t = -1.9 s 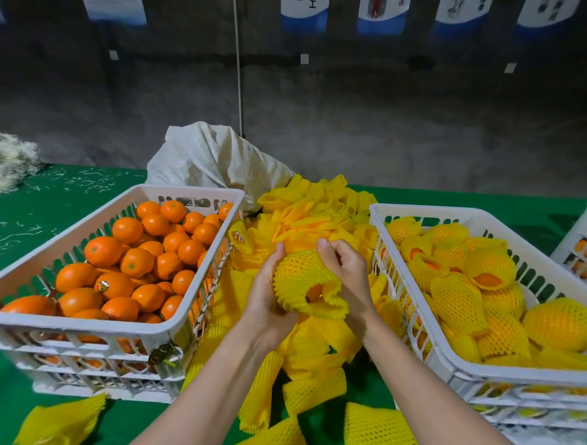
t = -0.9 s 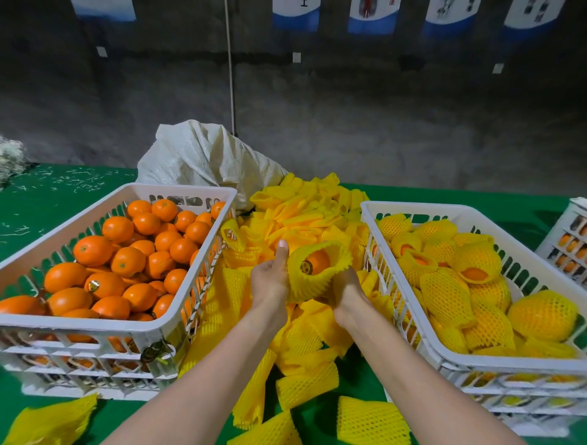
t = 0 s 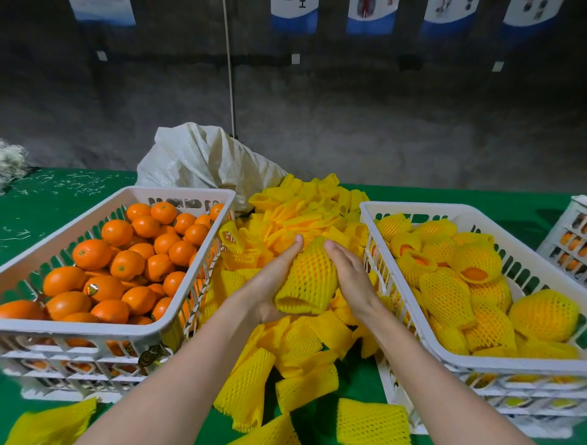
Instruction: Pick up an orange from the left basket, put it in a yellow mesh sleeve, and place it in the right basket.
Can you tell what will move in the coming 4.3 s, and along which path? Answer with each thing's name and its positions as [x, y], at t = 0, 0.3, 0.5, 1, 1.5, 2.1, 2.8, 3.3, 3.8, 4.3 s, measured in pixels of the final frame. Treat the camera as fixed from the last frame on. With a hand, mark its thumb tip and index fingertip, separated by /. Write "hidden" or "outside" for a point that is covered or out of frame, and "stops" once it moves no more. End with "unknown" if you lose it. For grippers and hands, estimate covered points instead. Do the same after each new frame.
orange in yellow mesh sleeve: [308, 278] [312, 286] [313, 290] [308, 286] [397, 238] [419, 321] hidden hidden hidden hidden
orange: [79, 320] [79, 320] [79, 320] [79, 320] [79, 320] [79, 320] [79, 320] [79, 320] [79, 320] [92, 309]
yellow mesh sleeve: hidden hidden hidden hidden hidden hidden [298, 306] [262, 292] [187, 278] [135, 292]
left hand: [304, 237]/[328, 267] [314, 244]/[336, 265] [321, 250]/[341, 274] [304, 244]/[317, 254] [346, 250]/[358, 242] [382, 286]/[408, 285] [286, 307]/[281, 306] [262, 285]/[254, 301] [191, 255]/[169, 285] [121, 316]/[127, 298]
right hand: [323, 240]/[304, 249] [328, 240]/[341, 268] [329, 241]/[340, 269] [305, 274]/[307, 248] [377, 246]/[401, 211] [420, 331]/[403, 295] [366, 269]/[356, 260] [276, 279]/[276, 257] [196, 246]/[201, 247] [144, 263]/[150, 257]

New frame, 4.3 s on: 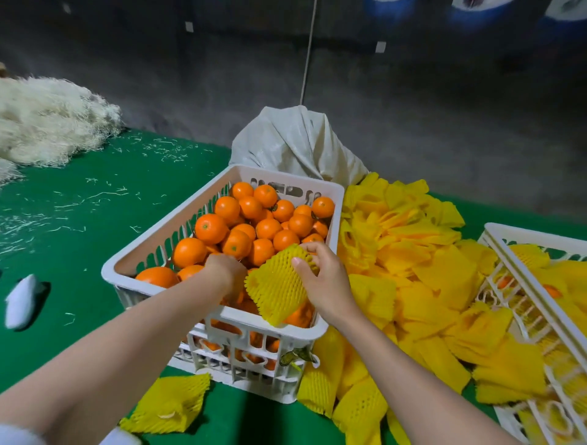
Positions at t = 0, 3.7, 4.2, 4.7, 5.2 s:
orange: [223, 289] [471, 300] [469, 308] [468, 315] [488, 339]
yellow mesh sleeve: [279, 284] [452, 299] [451, 304] [451, 310] [472, 337]
right hand: [291, 257]/[293, 250] [515, 272]/[492, 281] unknown

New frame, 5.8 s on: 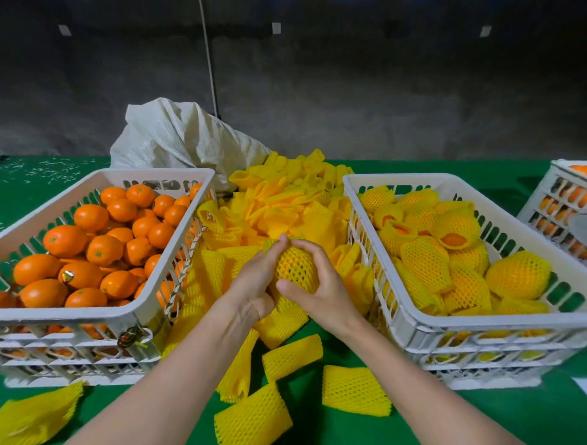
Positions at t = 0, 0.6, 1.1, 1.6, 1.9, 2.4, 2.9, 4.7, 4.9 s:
orange: [294, 270] [425, 211] [448, 296] [461, 296] stops
yellow mesh sleeve: [293, 272] [422, 212] [442, 293] [461, 296] stops
orange with sticker: [80, 275] [80, 275] [80, 275] [80, 275] [80, 275] [80, 275] [80, 275] [235, 222] [252, 228]
yellow mesh sleeve: [357, 390] [357, 390] [357, 390] [357, 390] [356, 383] [320, 313] [209, 266] [239, 278] [265, 274]
left hand: [290, 233]/[292, 242] [377, 244]/[400, 245] [380, 246]/[389, 242] [344, 373]/[343, 360] [339, 366]/[330, 355] [318, 326]/[303, 319] [222, 253]/[204, 247] [230, 213]/[241, 209] [248, 215]/[261, 216]
right hand: [275, 279]/[289, 240] [407, 212]/[436, 190] [432, 311]/[435, 279] [339, 262]/[346, 253] [327, 285]/[331, 275] [316, 285]/[320, 270] [216, 232]/[220, 242] [230, 234]/[218, 236] [256, 225]/[259, 239]

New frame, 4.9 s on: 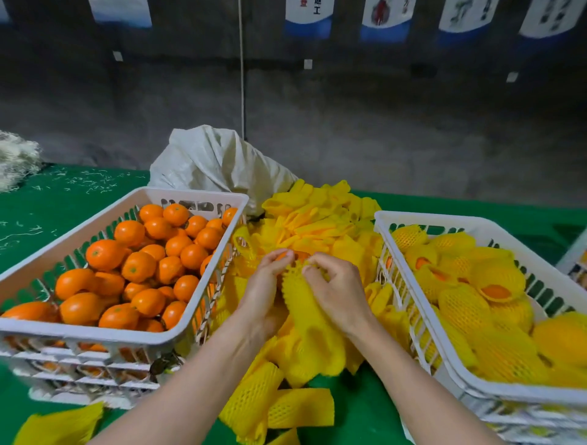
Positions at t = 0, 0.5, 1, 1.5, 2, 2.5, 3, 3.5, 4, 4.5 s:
orange with sticker: [295, 264] [319, 275] [320, 287] [315, 291] [328, 297] [328, 305] [333, 299] [330, 310] [340, 297] [402, 291]
yellow mesh sleeve: [312, 317] [322, 294] [331, 290] [327, 296] [332, 303] [328, 306] [334, 298] [330, 314] [340, 299] [400, 294]
left hand: [293, 251]/[303, 252] [308, 249]/[312, 255] [304, 250]/[332, 264] [308, 253]/[319, 266] [314, 255]/[302, 293] [314, 256]/[311, 276] [310, 262]/[322, 292] [334, 273]/[346, 289] [319, 262]/[325, 262] [357, 259]/[363, 251]
right hand: [303, 263]/[304, 278] [343, 270]/[337, 283] [346, 255]/[341, 272] [335, 258]/[314, 273] [336, 259]/[321, 280] [330, 271]/[316, 280] [338, 266]/[323, 274] [340, 264]/[348, 291] [329, 302]/[338, 269] [390, 293]/[406, 270]

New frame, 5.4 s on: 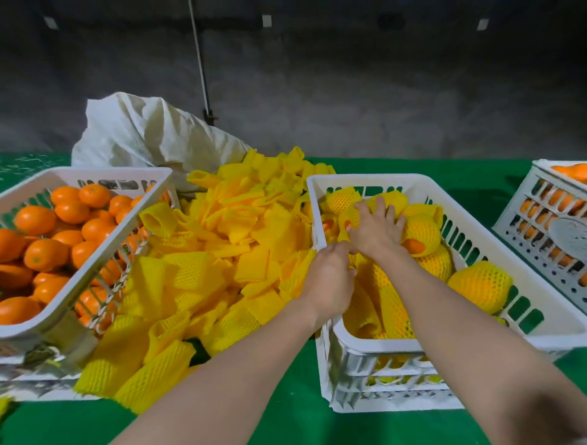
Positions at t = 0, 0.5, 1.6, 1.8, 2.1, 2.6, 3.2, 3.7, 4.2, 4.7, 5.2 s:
orange: [46, 255] [46, 255] [46, 255] [46, 255] [50, 243] [25, 214] [86, 218] [148, 218] [164, 232] [165, 236] [178, 245]
yellow mesh sleeve: hidden [260, 225] [61, 223] [42, 234] [58, 246] [30, 240] [129, 263] [144, 295] [169, 274] [173, 247] [180, 243]
left hand: [351, 263]/[353, 245] [232, 231]/[239, 222] [47, 223]/[20, 223] outside [44, 259]/[52, 239] [34, 219]/[18, 203] [67, 202]/[84, 197] [130, 191]/[153, 199] [163, 221]/[183, 223] [160, 227]/[169, 209] [134, 217]/[189, 221]
right hand: [349, 225]/[359, 201] [255, 218]/[257, 201] [78, 206]/[84, 207] [63, 218]/[46, 218] [66, 223]/[57, 226] [44, 212]/[15, 228] [130, 218]/[111, 206] [152, 236]/[134, 222] [159, 226]/[152, 221] [181, 212]/[194, 226] [204, 195]/[199, 210]

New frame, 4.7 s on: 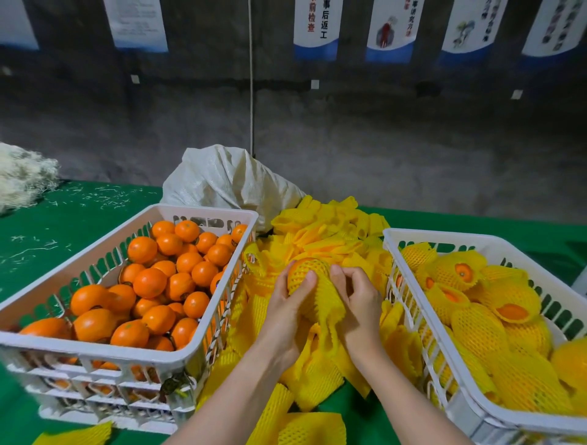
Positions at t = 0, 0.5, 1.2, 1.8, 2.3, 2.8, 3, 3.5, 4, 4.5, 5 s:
orange: [308, 283] [316, 291] [314, 295] [323, 297] [326, 297] [332, 309] [337, 297] [514, 298] [538, 314] [540, 337] [540, 337]
yellow mesh sleeve: [316, 294] [318, 290] [315, 297] [321, 298] [325, 296] [331, 310] [338, 299] [513, 298] [535, 306] [540, 337] [540, 337]
yellow mesh sleeve: hidden hidden hidden hidden hidden hidden hidden hidden hidden [384, 329] [332, 301]
left hand: [316, 275]/[306, 257] [288, 263]/[322, 270] [287, 251]/[305, 264] [292, 251]/[315, 268] [299, 250]/[307, 274] [335, 274]/[337, 282] [328, 262]/[334, 267] [447, 306]/[463, 298] [487, 329]/[488, 321] [328, 288]/[335, 281] [319, 311]/[307, 284]
right hand: [331, 263]/[329, 275] [340, 248]/[338, 262] [327, 255]/[308, 262] [329, 269]/[316, 266] [338, 265]/[326, 270] [343, 277]/[345, 287] [326, 292]/[336, 262] [476, 293]/[498, 272] [510, 322]/[523, 295] [390, 325]/[378, 311] [332, 292]/[350, 300]

